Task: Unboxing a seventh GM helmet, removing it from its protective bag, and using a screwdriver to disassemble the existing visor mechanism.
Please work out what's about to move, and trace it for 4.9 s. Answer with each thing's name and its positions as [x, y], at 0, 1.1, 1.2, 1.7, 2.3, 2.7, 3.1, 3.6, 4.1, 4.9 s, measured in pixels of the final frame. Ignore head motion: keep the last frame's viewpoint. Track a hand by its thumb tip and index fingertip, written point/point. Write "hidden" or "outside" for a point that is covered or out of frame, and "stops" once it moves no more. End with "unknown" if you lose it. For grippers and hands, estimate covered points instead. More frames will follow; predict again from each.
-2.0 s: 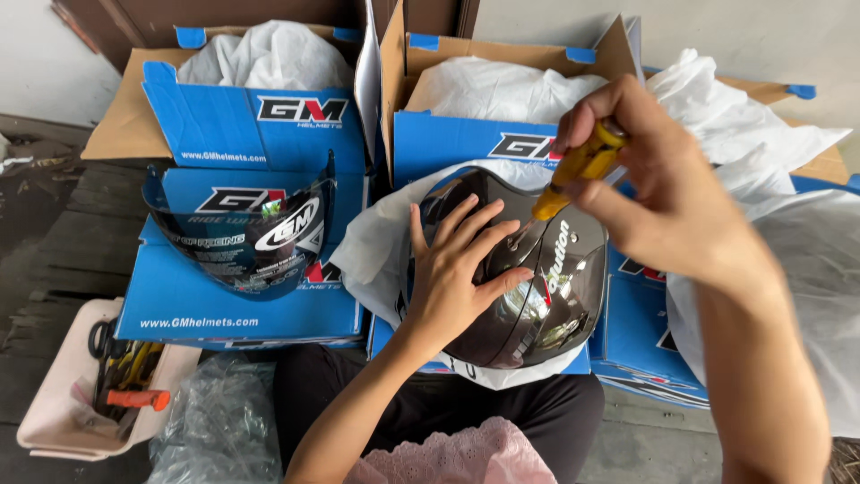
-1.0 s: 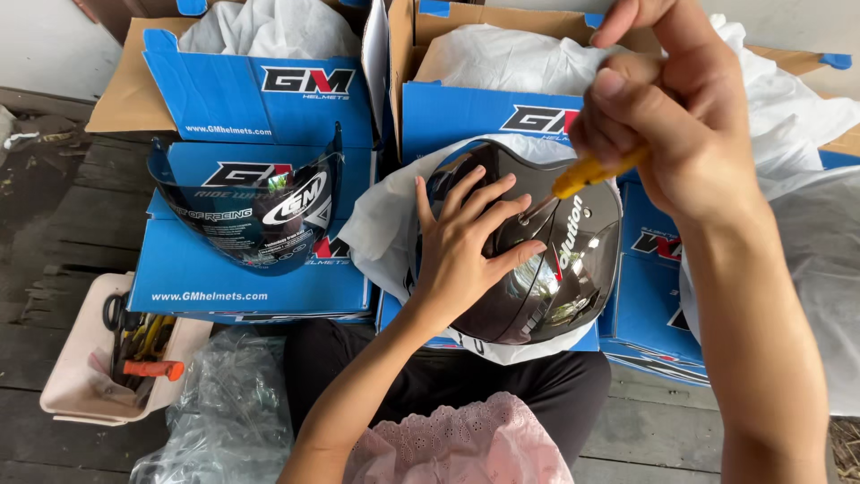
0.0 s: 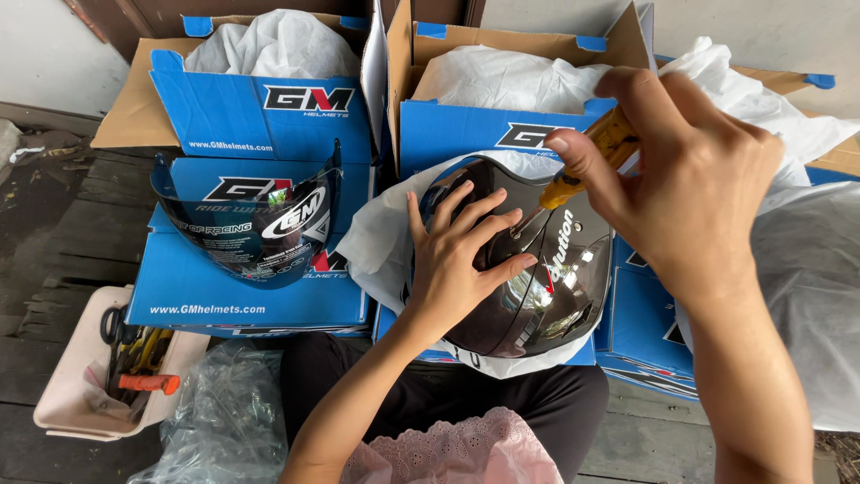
yellow screwdriver: [580, 168] [578, 177] [578, 177] [578, 169] [570, 182] [574, 167] [583, 174] [580, 178] [582, 193] [599, 252]
left hand: [534, 263]/[521, 226] [535, 265]/[521, 234] [535, 264]/[520, 236] [535, 264]/[517, 239] [533, 263]/[518, 235] [533, 265]/[517, 237] [533, 263]/[517, 236] [532, 262]/[518, 236] [518, 254]/[520, 239] [518, 249]/[513, 243]
right hand: [555, 134]/[601, 106] [597, 190]/[588, 165] [563, 183]/[589, 164] [556, 161]/[607, 119] [581, 130]/[598, 122] [561, 165]/[623, 111] [619, 154]/[614, 122] [574, 181]/[621, 124] [638, 179]/[627, 146] [540, 235]/[534, 202]

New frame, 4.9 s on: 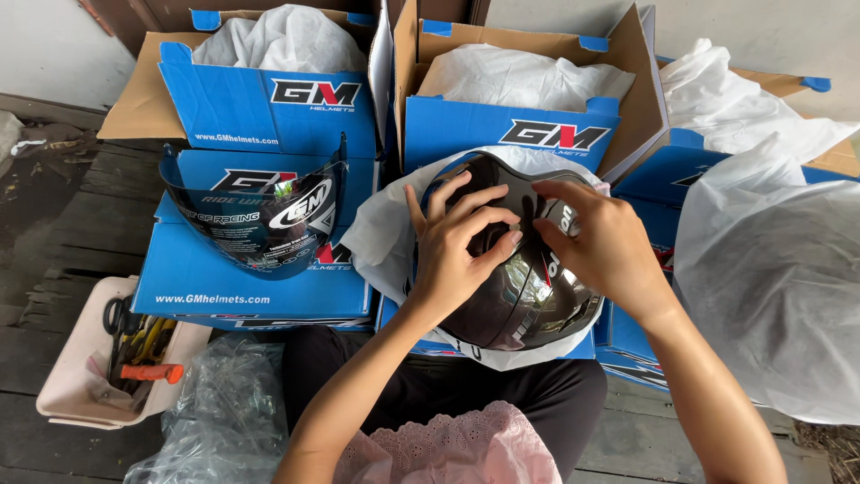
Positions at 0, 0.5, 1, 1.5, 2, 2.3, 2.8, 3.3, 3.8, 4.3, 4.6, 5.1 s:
yellow screwdriver: [602, 243] [608, 266] [657, 293] [660, 340] [653, 387] [639, 373] [597, 331] [670, 378] [634, 370] [591, 361] [603, 347] [600, 403]
glossy black helmet: [511, 251] [511, 251] [511, 251] [511, 251] [511, 251] [511, 251] [511, 251] [511, 251] [511, 251] [526, 270] [529, 258] [588, 250]
black visor side cover: [524, 212] [534, 211] [590, 262] [628, 297] [634, 305] [635, 306] stops
small silver screw: [516, 227] [519, 233] [520, 239] [513, 240] [510, 240] [512, 248] [519, 260] [602, 314] [652, 347] hidden hidden hidden
left hand: [523, 240]/[517, 234] [521, 248]/[516, 242] [511, 245]/[513, 241] [508, 248]/[508, 243] [504, 249]/[504, 245] [509, 257]/[509, 254] [519, 273]/[519, 273] [534, 283]/[516, 219] [533, 278]/[510, 217] [513, 279]/[499, 215] [409, 237]/[436, 238] [422, 264]/[454, 215]
right hand: [544, 227]/[538, 195] [548, 217]/[540, 203] [625, 218]/[612, 207] [648, 281]/[636, 271] [651, 293]/[648, 287] [665, 279]/[666, 273] [523, 275]/[514, 267] [650, 304]/[649, 302] [645, 347]/[647, 344] [536, 353]/[587, 294] [552, 343]/[600, 284] [620, 363]/[642, 325]

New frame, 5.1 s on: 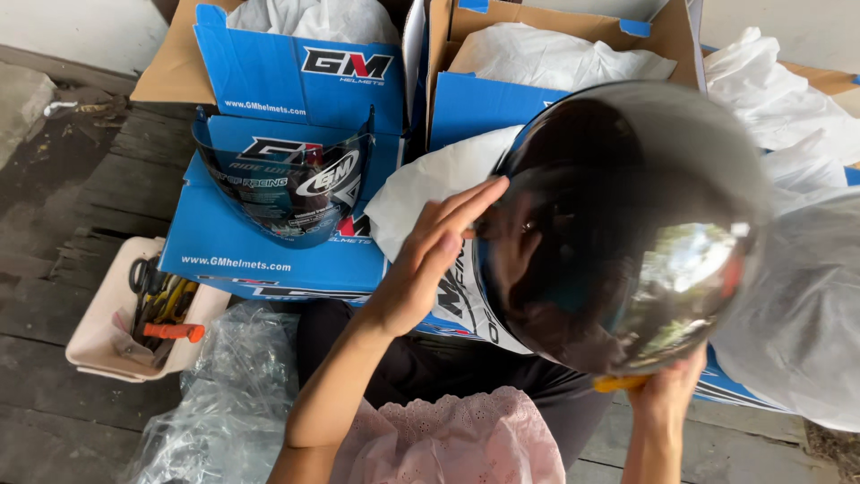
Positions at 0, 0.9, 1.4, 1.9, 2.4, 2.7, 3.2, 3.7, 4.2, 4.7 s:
yellow screwdriver: [618, 383] [687, 409] [724, 180] [694, 167] [657, 154] [655, 176] [669, 144] [684, 153] [679, 177] [687, 149]
glossy black helmet: [621, 229] [546, 239] [538, 235] stops
left hand: [457, 227]/[489, 182] [534, 245]/[514, 172] [526, 234]/[503, 162] [516, 233]/[497, 163] [502, 224]/[492, 165] [508, 227]/[491, 160] [511, 230]/[503, 167] [520, 230]/[549, 185] [614, 270]/[584, 196] [604, 259]/[573, 198]
right hand: [643, 344]/[667, 310] [681, 330]/[685, 306] outside [856, 36]/outside [714, 70]/[695, 114] [668, 149]/[682, 177] [652, 97]/[708, 103] [739, 78]/[732, 106] [691, 111]/[745, 133] [709, 149]/[739, 84]

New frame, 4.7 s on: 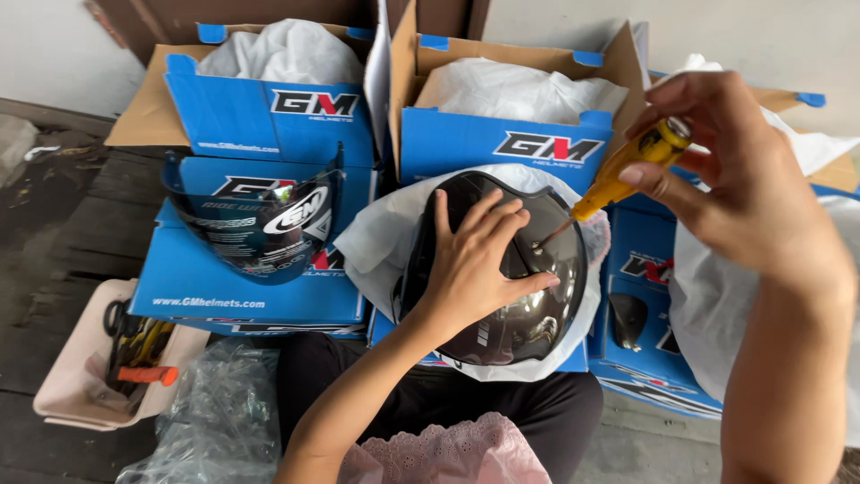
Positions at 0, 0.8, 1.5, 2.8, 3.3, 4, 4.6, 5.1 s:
yellow screwdriver: [611, 183] [613, 200] [607, 185] [613, 181] [613, 190] [620, 193] [622, 193] [623, 206]
left hand: [558, 288]/[526, 229] [550, 285]/[525, 227] [555, 282]/[544, 244] stops
right hand: [631, 183]/[648, 123] [666, 115]/[656, 149] [629, 189]/[640, 139] [634, 171]/[647, 126] [641, 136]/[624, 113] [652, 158]/[645, 137] [631, 185]/[659, 139] [657, 160]/[659, 130]

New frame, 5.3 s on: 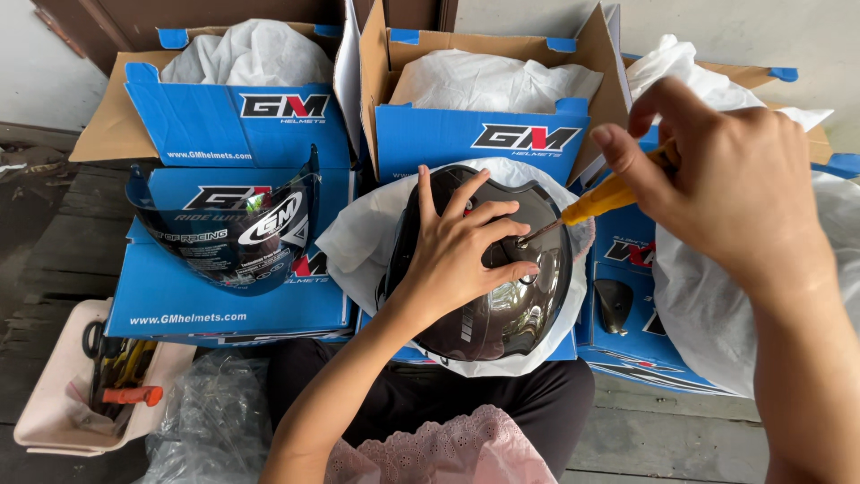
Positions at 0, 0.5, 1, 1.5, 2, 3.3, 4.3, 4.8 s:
yellow screwdriver: [605, 196] [592, 184] [601, 194] [610, 189] [652, 186] [561, 236] [633, 291] [656, 309]
black visor side cover: [519, 249] [519, 249] [519, 249] [519, 249] [519, 249] [525, 253] [614, 244] [622, 242]
left hand: [541, 277]/[528, 241] [540, 277]/[528, 243] [532, 263]/[526, 243] [529, 258]/[533, 251] [535, 258]/[533, 253] [533, 248]/[521, 239] [529, 253]/[516, 245] [529, 254]/[516, 247]
right hand: [605, 143]/[652, 138] [609, 192]/[613, 149] [592, 163]/[647, 144] [634, 198]/[655, 171] [679, 205]/[692, 149] [528, 296]/[533, 172] [592, 275]/[629, 222] [617, 259]/[651, 217]

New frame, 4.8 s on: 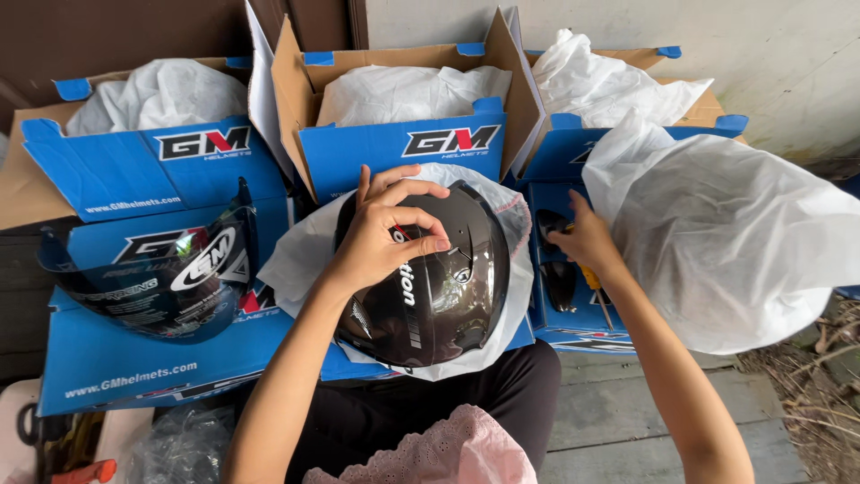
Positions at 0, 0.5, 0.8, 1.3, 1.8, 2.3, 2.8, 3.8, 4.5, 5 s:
yellow screwdriver: [593, 282] [517, 297] [517, 298] [512, 289] [508, 280] [504, 272] [484, 259] [491, 262] [494, 283] [493, 313]
tinted visor with GM stickers: [156, 276] [156, 276] [156, 276] [156, 276] [156, 276] [156, 276] [156, 276] [151, 264] [196, 177] [407, 205]
left hand: [454, 252]/[442, 247] [456, 256]/[446, 249] [459, 261]/[453, 252] [458, 254]/[456, 211] [453, 247]/[451, 211] [435, 224]/[444, 207] [287, 225]/[277, 205] [172, 292]/[183, 308] [79, 238]/[83, 212] [360, 133]/[361, 144]
right hand: [550, 242]/[574, 198] [457, 246]/[443, 238] [455, 255]/[449, 255] [589, 293]/[590, 295] [587, 310]/[587, 298] [458, 293]/[462, 234] [444, 290]/[442, 229] [455, 283]/[452, 227] [449, 309]/[477, 222] [450, 339]/[456, 257]

